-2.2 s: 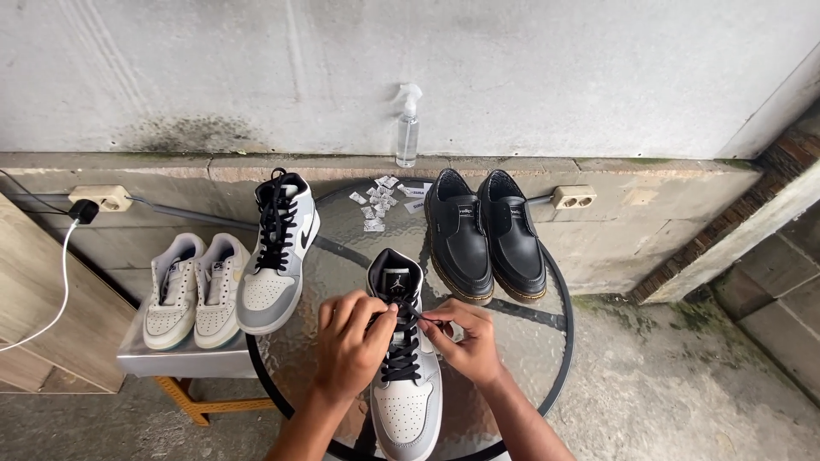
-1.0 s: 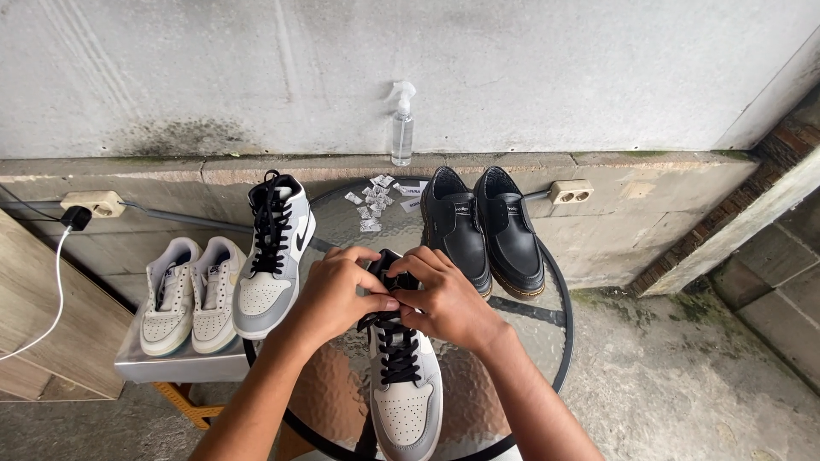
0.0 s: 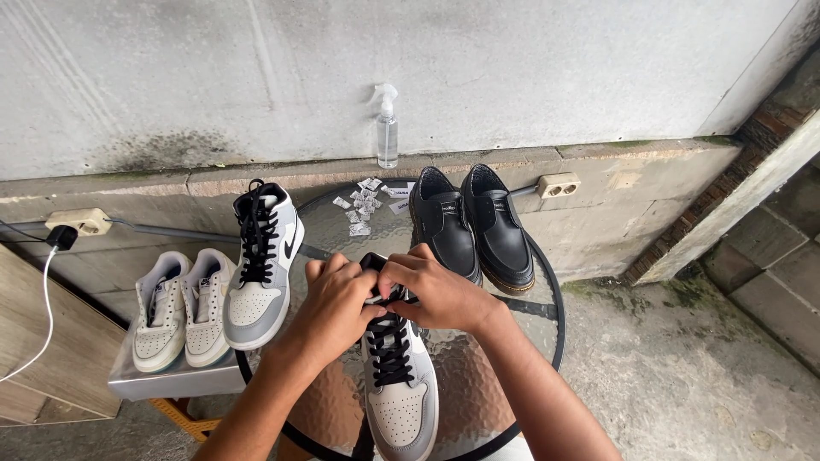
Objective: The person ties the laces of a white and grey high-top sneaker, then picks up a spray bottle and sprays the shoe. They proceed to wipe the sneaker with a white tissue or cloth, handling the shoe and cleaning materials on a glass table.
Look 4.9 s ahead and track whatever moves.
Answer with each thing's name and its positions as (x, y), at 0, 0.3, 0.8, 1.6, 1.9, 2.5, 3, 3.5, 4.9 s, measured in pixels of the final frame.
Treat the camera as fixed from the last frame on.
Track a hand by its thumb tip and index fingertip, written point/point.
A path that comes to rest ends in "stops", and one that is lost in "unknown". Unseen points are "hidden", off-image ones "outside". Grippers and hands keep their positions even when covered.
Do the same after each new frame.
white and grey high-top sneaker: (395, 362) (394, 362) (392, 363) (373, 346) (366, 322) (372, 332) (352, 350) (352, 355) (346, 383)
white and grey high-top sneaker: (263, 265) (263, 265) (263, 265) (263, 265) (263, 265) (263, 265) (262, 263) (289, 283) (345, 312)
left hand: (379, 315)/(373, 299) (380, 313)/(379, 293) (382, 316)/(374, 301) (378, 306)/(366, 260) (397, 366)/(321, 276) (378, 373)/(348, 317) (305, 268)/(240, 270) (301, 309)/(287, 266) (300, 416)/(277, 318)
right hand: (391, 311)/(387, 294) (386, 311)/(387, 291) (385, 317)/(394, 306) (375, 298)/(369, 291) (387, 277)/(389, 279) (378, 297)/(395, 299) (375, 299)/(390, 302) (381, 306)/(392, 308) (405, 389)/(422, 263)

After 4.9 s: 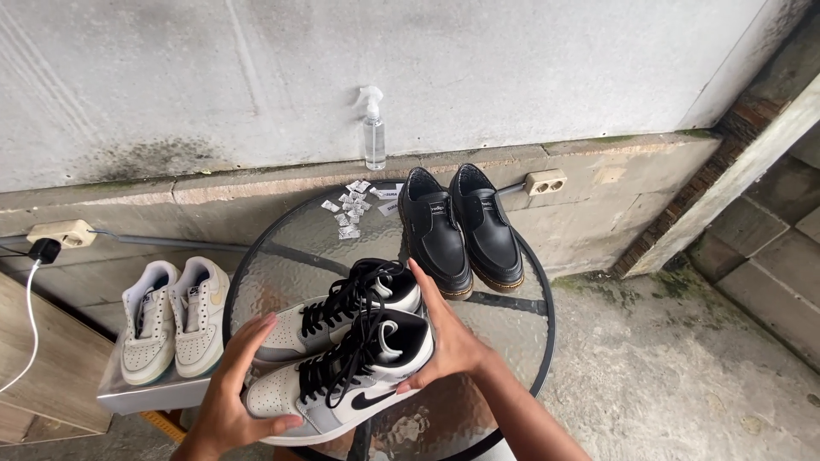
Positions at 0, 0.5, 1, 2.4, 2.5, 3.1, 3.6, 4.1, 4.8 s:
white and grey high-top sneaker: (343, 384) (357, 381) (360, 384) (347, 367) (345, 366) (342, 368) (346, 367) (346, 371) (347, 376)
white and grey high-top sneaker: (340, 314) (355, 310) (364, 309) (342, 295) (341, 295) (338, 300) (345, 302) (348, 303) (352, 308)
small white sachet: hidden hidden hidden hidden hidden hidden (391, 243) (400, 264) (402, 270)
left hand: (298, 420)/(272, 322) (343, 335)/(321, 273) (382, 350)/(396, 298) (379, 343)/(383, 289) (380, 345)/(384, 290) (379, 345)/(382, 290) (380, 343)/(385, 287) (381, 343)/(378, 282) (382, 342)/(377, 280)
right hand: (402, 388)/(415, 262) (404, 401)/(423, 278) (403, 397)/(426, 272) (366, 232)/(340, 228) (365, 241)/(345, 236) (361, 247)/(360, 249) (395, 252)/(386, 244) (404, 277)/(396, 265) (405, 285)/(394, 270)

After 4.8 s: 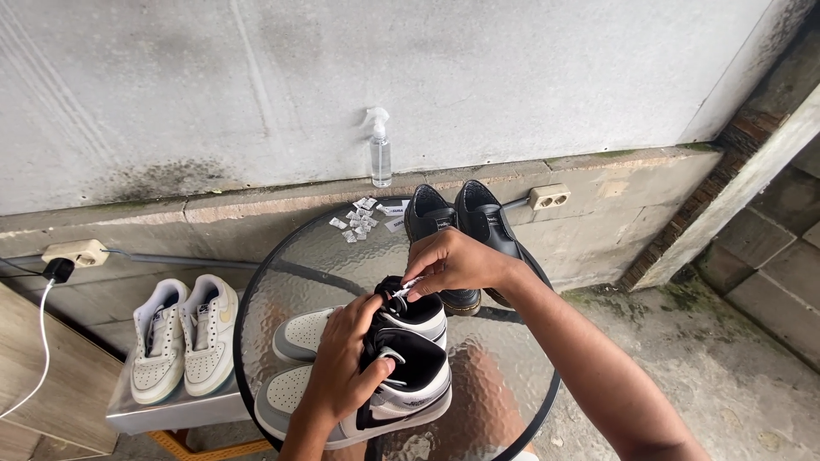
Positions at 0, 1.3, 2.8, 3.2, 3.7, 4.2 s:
white and grey high-top sneaker: (355, 393) (357, 381) (354, 396) (353, 398) (354, 399) (370, 384)
small white sachet: hidden hidden (421, 333) (425, 317) hidden hidden
left hand: (389, 359)/(384, 297) (390, 373)/(391, 305) (386, 350)/(390, 301) (389, 348)/(392, 303) (390, 348)/(392, 304) (375, 421)/(363, 308)
right hand: (412, 301)/(401, 287) (379, 230)/(346, 234) (414, 335)/(402, 329) (415, 349)/(399, 341) (416, 356)/(399, 345) (384, 180)/(407, 149)

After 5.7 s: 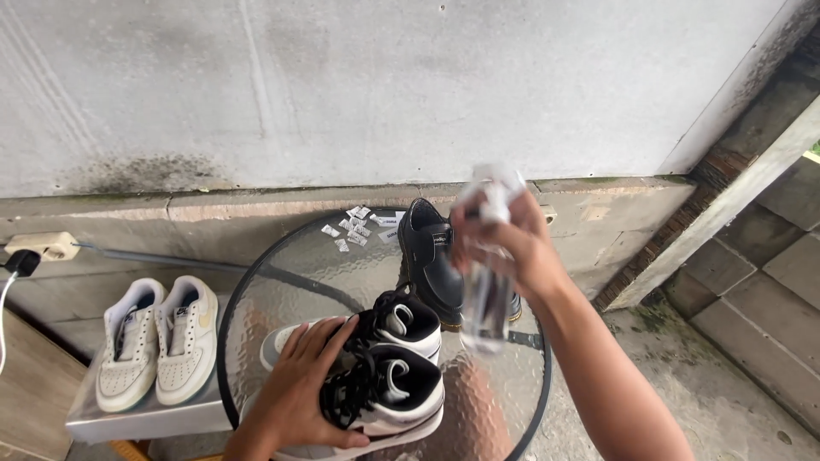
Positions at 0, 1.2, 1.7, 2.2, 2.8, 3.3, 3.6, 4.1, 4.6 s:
white and grey high-top sneaker: (356, 402) (353, 411) (353, 410) (355, 410) (355, 410) hidden hidden hidden (368, 389)
white and grey high-top sneaker: (356, 336) (356, 341) (355, 341) (356, 339) (355, 339) (357, 350) (362, 354) (358, 350) (352, 342)
clear spray bottle: (488, 266) (490, 415) (524, 415) (513, 400) (459, 214) (363, 173) (365, 170) stops
left hand: (370, 447)/(355, 319) (370, 450)/(353, 322) (369, 454)/(334, 315) (370, 451)/(335, 316) (372, 449)/(340, 321) (346, 358)/(347, 336) (353, 361)/(351, 349) (348, 359)/(347, 346) (328, 373)/(338, 331)
right hand: (471, 235)/(466, 196) (465, 402)/(467, 398) (507, 404)/(501, 389) (496, 409)/(488, 354) (459, 159)/(458, 165) (357, 154)/(365, 155) (365, 154)/(361, 147) (372, 152)/(370, 132) (396, 213)/(386, 191)

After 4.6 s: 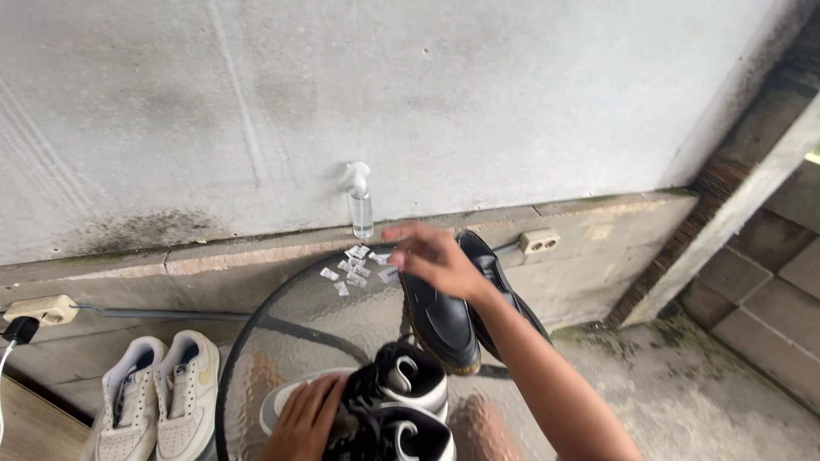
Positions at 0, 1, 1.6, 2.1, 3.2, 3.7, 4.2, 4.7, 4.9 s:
white and grey high-top sneaker: (378, 442) outside (389, 456) (389, 454) (394, 422) (401, 398) (407, 407) (392, 410) (395, 406)
white and grey high-top sneaker: (359, 391) (340, 409) (318, 424) (317, 428) (325, 425) (321, 416) (324, 419) (314, 422) (316, 424)
left hand: (335, 426)/(343, 380) outside/(262, 420) (320, 448)/(262, 412) (338, 407)/(316, 343) (349, 417)/(308, 369) (317, 405)/(320, 415) (321, 387)/(229, 393) (304, 395)/(269, 381) (302, 392)/(226, 403)
right hand: (394, 259)/(383, 237) (437, 411)/(420, 342) (406, 412)/(413, 341) (376, 459)/(389, 343) (361, 426)/(413, 342) (408, 385)/(407, 372) (416, 371)/(478, 330) (389, 388)/(448, 317) (394, 377)/(458, 320)

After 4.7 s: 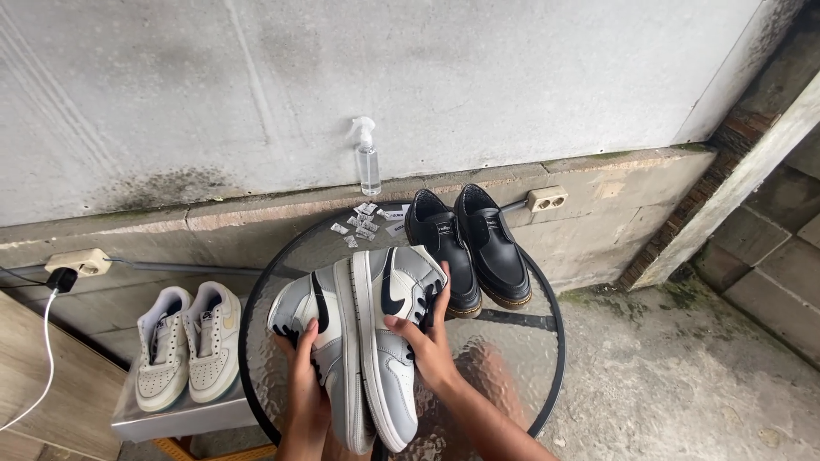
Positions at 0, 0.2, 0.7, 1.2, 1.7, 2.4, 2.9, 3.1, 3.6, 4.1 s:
white and grey high-top sneaker: (393, 339) (396, 337) (404, 334) (403, 334) (400, 348) (403, 351) (402, 352) (402, 352) (405, 337) (377, 315)
white and grey high-top sneaker: (323, 348) (325, 350) (329, 347) (329, 348) (335, 359) (336, 360) (339, 360) (339, 360) (346, 357) (364, 372)
left hand: (313, 322)/(282, 315) (311, 321)/(245, 331) (328, 330)/(286, 298) (354, 337)/(313, 285) (365, 349)/(356, 291) (363, 367)/(333, 298) (350, 391)/(303, 313) (339, 348)/(302, 305) (371, 347)/(305, 315) (443, 406)/(343, 394)
right hand: (390, 319)/(447, 259) (395, 311)/(456, 262) (407, 322)/(443, 270) (392, 336)/(424, 265) (385, 364)/(365, 288) (388, 377)/(389, 294) (399, 394)/(410, 294) (399, 358)/(426, 277) (394, 356)/(406, 276) (386, 345)/(372, 276)

